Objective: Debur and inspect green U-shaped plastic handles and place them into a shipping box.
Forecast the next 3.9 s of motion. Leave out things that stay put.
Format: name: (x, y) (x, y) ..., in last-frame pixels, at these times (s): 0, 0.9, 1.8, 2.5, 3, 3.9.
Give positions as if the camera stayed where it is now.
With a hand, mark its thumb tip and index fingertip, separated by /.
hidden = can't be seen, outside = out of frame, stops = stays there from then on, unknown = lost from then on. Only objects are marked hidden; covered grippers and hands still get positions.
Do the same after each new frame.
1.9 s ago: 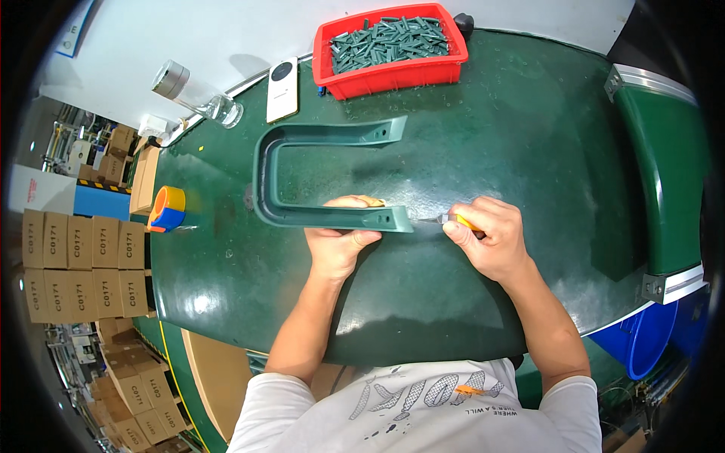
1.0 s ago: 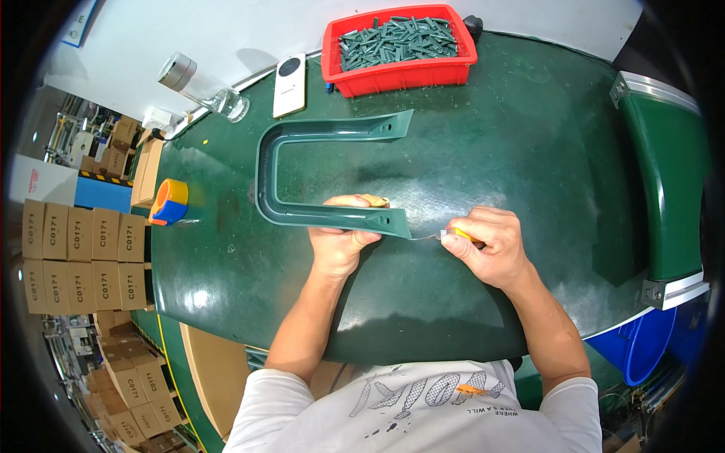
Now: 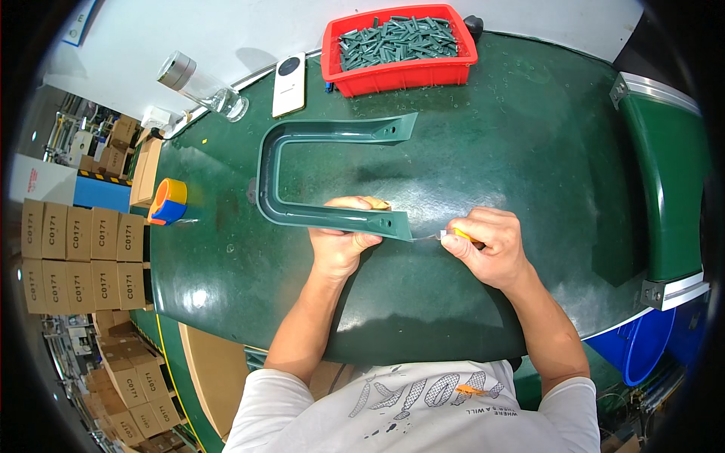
green U-shaped plastic handle: (268, 173) (286, 187) (278, 170) (272, 165) (286, 171) (298, 163)
yellow utility knife: (459, 230) (463, 221) (456, 256) (431, 283) (463, 219) (482, 194)
left hand: (379, 241)/(364, 204) (398, 276)/(391, 236) (387, 259)/(376, 216) (368, 227)/(360, 195) (383, 231)/(370, 204) (389, 252)/(382, 212)

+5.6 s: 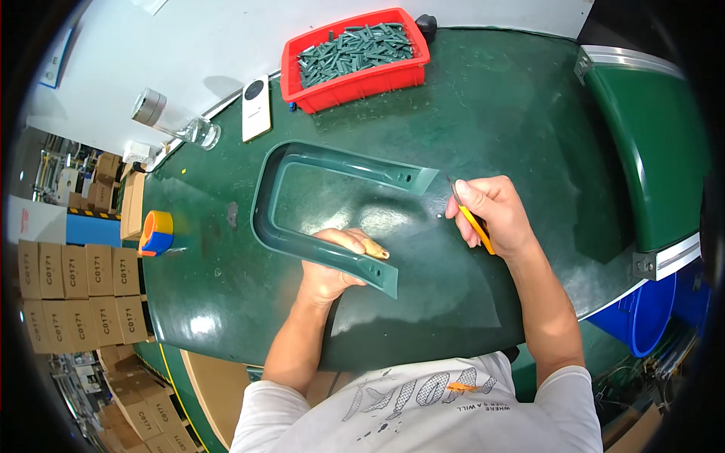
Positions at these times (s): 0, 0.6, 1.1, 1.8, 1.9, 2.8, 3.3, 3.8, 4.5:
green U-shaped plastic handle: hidden (271, 187) (308, 205) (320, 213) (320, 213) (286, 166) (290, 176) (293, 176) (296, 176)
yellow utility knife: (470, 219) (469, 220) (480, 202) (480, 204) (480, 204) (483, 202) (485, 202) (482, 215) (382, 252)
right hand: (460, 181)/(453, 216) (460, 187)/(455, 223) (450, 183)/(448, 172) (453, 188)/(447, 175) (453, 188)/(447, 174) (466, 181)/(457, 169) (466, 175)/(459, 167) (471, 171)/(454, 167) (388, 261)/(381, 245)

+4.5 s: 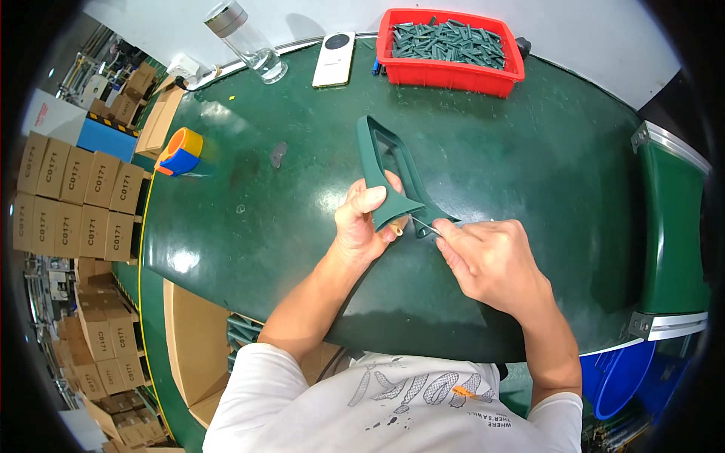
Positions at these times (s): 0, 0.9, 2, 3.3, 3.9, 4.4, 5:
green U-shaped plastic handle: (381, 134) (382, 134) (360, 138) (231, 382) (283, 393) (280, 393) (276, 393)
yellow utility knife: (444, 236) (448, 238) (521, 222) (529, 212) (531, 214) (523, 195) (524, 203)
left hand: (374, 187)/(395, 190) (382, 190)/(399, 192) (388, 171)/(402, 168) (261, 387)/(262, 392) (308, 393)/(311, 398) (263, 387)/(264, 392) outside
right hand: (447, 245)/(446, 228) (464, 253)/(458, 234) (488, 187)/(478, 176) (518, 182)/(511, 180) (523, 181)/(517, 183) (518, 182)/(509, 184) (518, 176)/(506, 166)

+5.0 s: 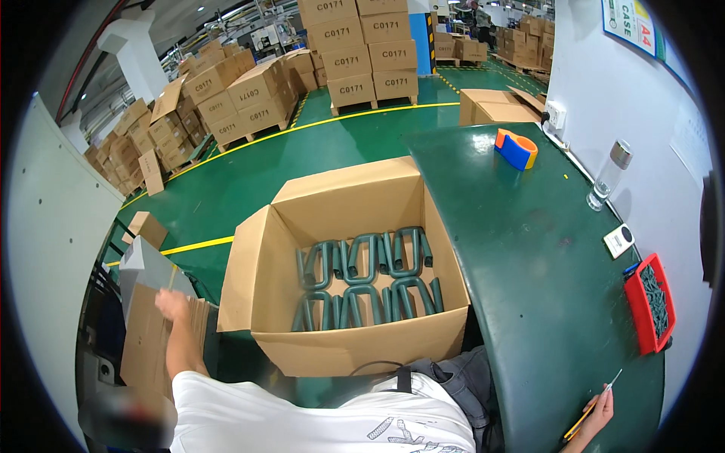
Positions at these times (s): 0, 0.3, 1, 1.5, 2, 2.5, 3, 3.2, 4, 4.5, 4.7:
yellow utility knife: (589, 410) (595, 407) (602, 412) (590, 416) (585, 415) (582, 421) (577, 420) (575, 420) (615, 428) hidden hidden
flat cardboard divider sheet: (143, 337) (144, 345) (148, 335) (204, 254) (368, 236) (392, 264) (519, 265) stops
left hand: (177, 288)/(169, 290) (180, 342)/(171, 347) (172, 339)/(158, 338) (224, 257)/(222, 248) (379, 296)/(385, 294) (397, 318)/(399, 306) (405, 247)/(401, 226) (460, 216)/(458, 196) (591, 328)/(603, 328) (589, 328)/(596, 333) (588, 327)/(594, 333)
right hand: (606, 392)/(606, 383) (611, 387)/(611, 378) (620, 397)/(620, 390) (611, 396)/(610, 387) (605, 395)/(603, 387) (601, 402)/(599, 395) (578, 410)/(587, 400) (576, 409)/(584, 401) (608, 432)/(620, 420) unknown

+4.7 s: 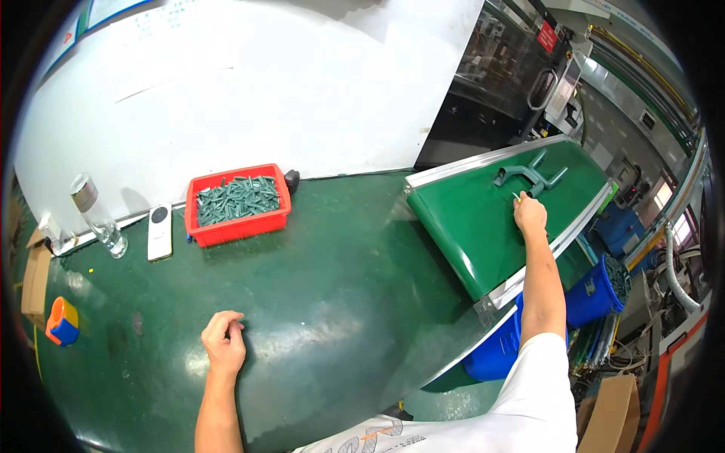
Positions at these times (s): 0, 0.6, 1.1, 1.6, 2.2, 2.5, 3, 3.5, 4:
yellow utility knife: (519, 199) (412, 232) (287, 310) (267, 323) (264, 309) (276, 328) (328, 316) (293, 305) (289, 340)
green U-shaped plastic handle: (526, 172) (365, 247) (256, 345) (254, 341) (253, 342) (252, 338) (236, 337) (242, 345) (199, 373)
left hand: (230, 322)/(236, 316) (262, 332)/(251, 309) (217, 323)/(229, 337) (208, 325)/(221, 338) (212, 336)/(227, 350) (223, 341)/(230, 347) (200, 319)/(213, 332) (204, 315)/(229, 318) (247, 326)/(230, 308)
right hand: (515, 199)/(521, 199) (395, 231)/(386, 218) (267, 312)/(272, 290) (258, 329)/(260, 303) (250, 310)/(257, 316) (255, 329)/(261, 338) (305, 287)/(296, 283) (267, 300)/(267, 300) (266, 346)/(261, 340)

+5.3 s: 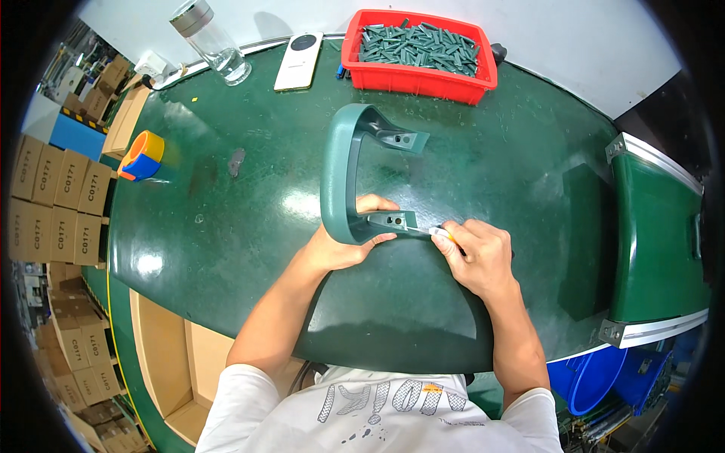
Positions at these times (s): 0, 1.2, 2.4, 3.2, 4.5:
yellow utility knife: (445, 234) (439, 231) (450, 254) (445, 249) (440, 256)
green U-shaped plastic handle: (339, 172) (357, 146) (257, 175) (270, 172) (293, 163)
left hand: (397, 236)/(396, 211) (394, 235)/(394, 214) (388, 254)/(385, 216) (393, 259)/(391, 223) (400, 277)/(407, 240)
right hand: (437, 238)/(449, 228) (431, 236)/(444, 230) (427, 256)/(440, 253) (428, 252)/(442, 248) (438, 251)/(438, 276)

